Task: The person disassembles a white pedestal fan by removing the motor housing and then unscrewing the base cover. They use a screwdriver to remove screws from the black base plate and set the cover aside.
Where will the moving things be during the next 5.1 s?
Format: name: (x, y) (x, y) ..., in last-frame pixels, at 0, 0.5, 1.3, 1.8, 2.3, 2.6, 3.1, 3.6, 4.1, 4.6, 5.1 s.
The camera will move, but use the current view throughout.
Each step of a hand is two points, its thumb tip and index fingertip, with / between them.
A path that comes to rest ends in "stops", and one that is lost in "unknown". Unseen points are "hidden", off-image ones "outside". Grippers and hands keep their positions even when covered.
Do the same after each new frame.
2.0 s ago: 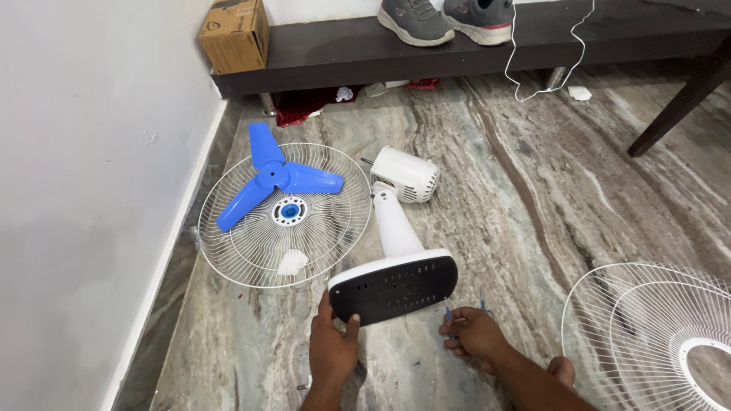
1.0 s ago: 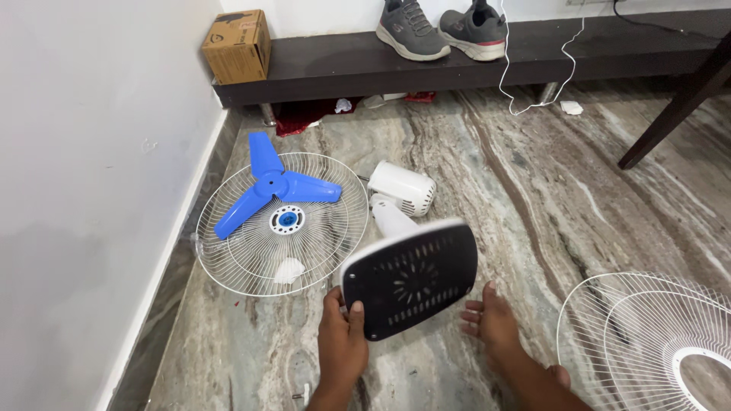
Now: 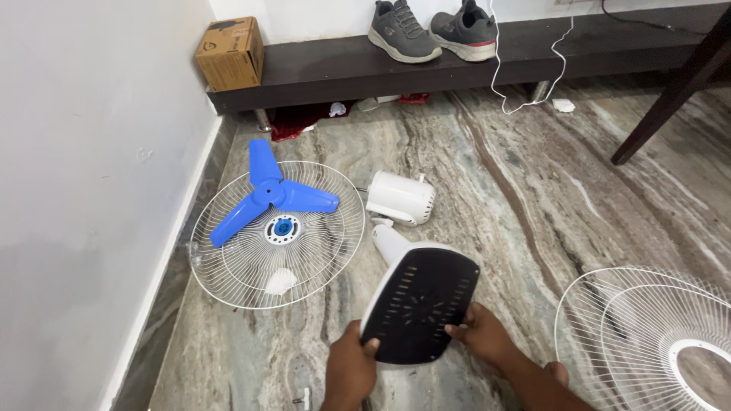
white fan body with black base: (411, 263) (390, 264) (392, 266) (392, 266) (394, 264) (394, 266) (396, 266) (397, 266) (397, 264) (408, 263) (410, 261)
small blue screwdriver: hidden hidden (445, 343) (437, 339) (455, 308) stops
left hand: (376, 339)/(369, 325) (337, 327)/(328, 307) (442, 373)/(429, 347) (432, 361)/(427, 359) (349, 328)/(320, 294) (349, 331)/(329, 301) (349, 330)/(331, 300) (350, 329)/(332, 300) (349, 329)/(332, 302) (386, 302)/(361, 248) (423, 287)/(405, 241)
right hand: (448, 326)/(466, 321) (463, 311)/(455, 326) (446, 324)/(440, 328) (431, 342)/(424, 346) (453, 313)/(445, 311) (455, 311)/(446, 309) (453, 308)/(444, 307) (451, 308)/(443, 311) (452, 305)/(445, 307) (457, 305)/(457, 308) (453, 305)/(453, 307)

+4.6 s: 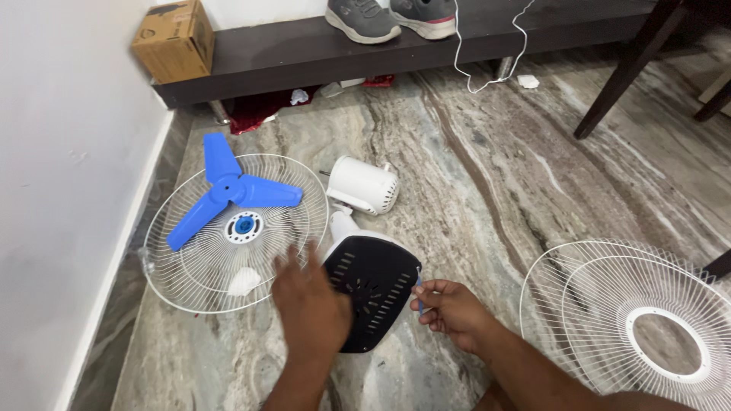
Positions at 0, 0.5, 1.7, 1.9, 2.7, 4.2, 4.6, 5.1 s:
left hand: (341, 295)/(310, 242) (380, 276)/(359, 230) (379, 283)/(359, 231) stops

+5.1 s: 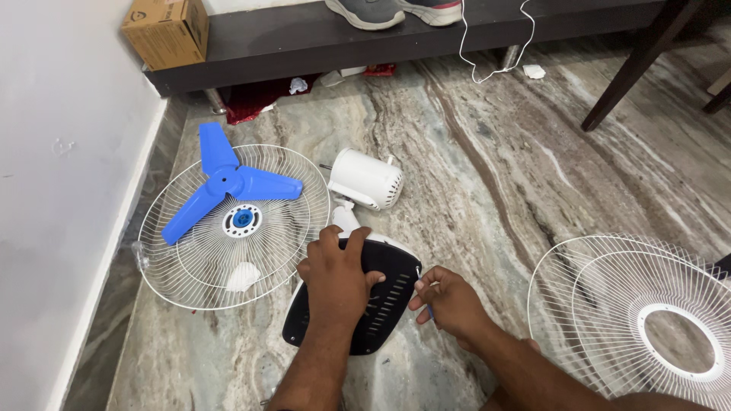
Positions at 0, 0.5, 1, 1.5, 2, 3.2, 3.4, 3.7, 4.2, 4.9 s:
small blue screwdriver: (425, 293) (426, 294) (426, 295) (427, 295) (427, 294) hidden hidden hidden (422, 297) (425, 311)
left hand: (384, 278)/(364, 228) (384, 278)/(364, 227) (384, 278)/(364, 228) (384, 279)/(364, 228) (384, 279)/(364, 228) (384, 280)/(367, 229) (384, 277)/(366, 230) (384, 278)/(366, 228) (389, 260)/(365, 230) (413, 295)/(410, 291)
right hand: (418, 286)/(417, 290) (420, 287)/(419, 291) (419, 285)/(420, 293) (421, 284)/(419, 291) (419, 285)/(418, 290) (423, 273)/(428, 280) (424, 274)/(427, 277) (434, 290)/(423, 280) (426, 298)/(421, 307) (432, 301)/(424, 310)

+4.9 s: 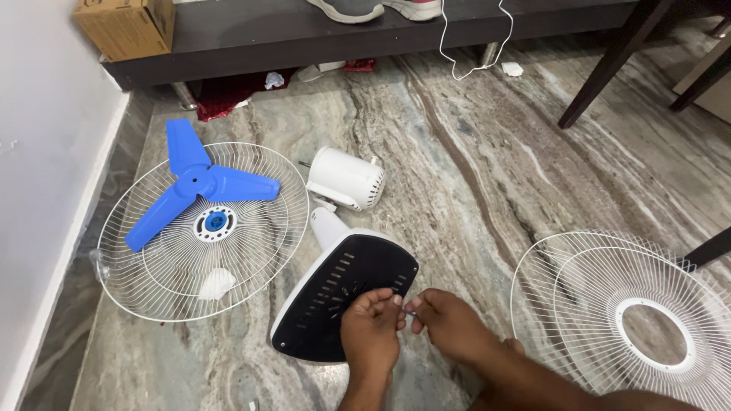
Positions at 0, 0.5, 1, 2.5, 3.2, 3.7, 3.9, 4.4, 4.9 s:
small blue screwdriver: (410, 313) (426, 300) (421, 298) (428, 296) (421, 277) (419, 277) (419, 276) (420, 287) (421, 299)
left hand: (398, 297)/(395, 294) (356, 281)/(297, 253) (353, 290)/(303, 265) (350, 288)/(300, 271) stops
right hand: (417, 302)/(409, 312) (427, 292)/(423, 297) (422, 287)/(417, 293) (426, 282)/(421, 288) (424, 285)/(425, 291) (421, 283)/(425, 291) (423, 282)/(427, 290) (427, 278)/(419, 284) (418, 289)/(412, 292)

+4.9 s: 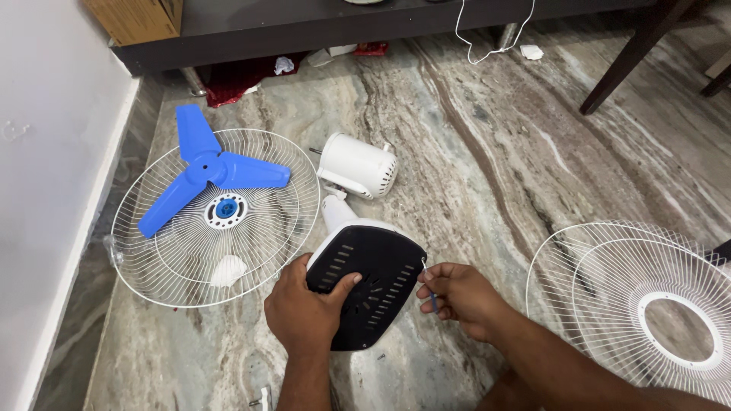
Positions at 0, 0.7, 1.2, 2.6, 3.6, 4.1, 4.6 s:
left hand: (361, 277)/(312, 261) (356, 274)/(312, 263) (359, 274)/(315, 263) (362, 271)/(318, 258) (349, 268)/(305, 259) stops
right hand: (429, 279)/(422, 282) (428, 272)/(423, 277) (432, 267)/(435, 277) (436, 265)/(432, 265) (427, 280)/(417, 286) (421, 288)/(429, 290) (427, 279)/(425, 281)

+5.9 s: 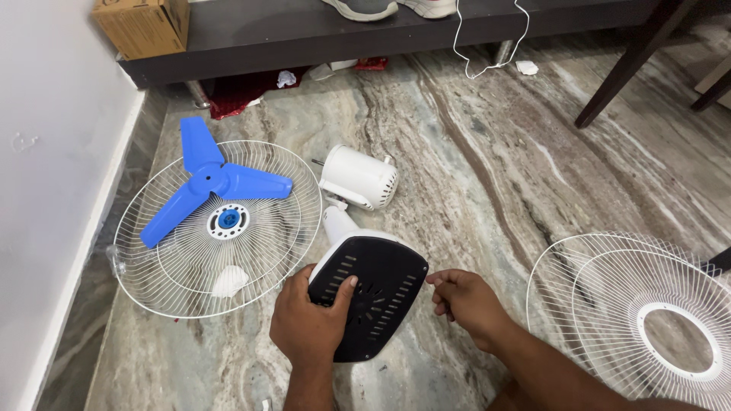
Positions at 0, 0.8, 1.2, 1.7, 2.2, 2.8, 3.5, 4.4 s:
small blue screwdriver: hidden (428, 297) (432, 299) (432, 291) (431, 295) (432, 283) hidden hidden
right hand: (439, 287)/(427, 284) (427, 293)/(422, 292) (428, 287)/(428, 294) (433, 291)/(429, 296) (434, 289)/(429, 294) (436, 283)/(432, 290) (429, 283)/(433, 287) (424, 274)/(441, 282)

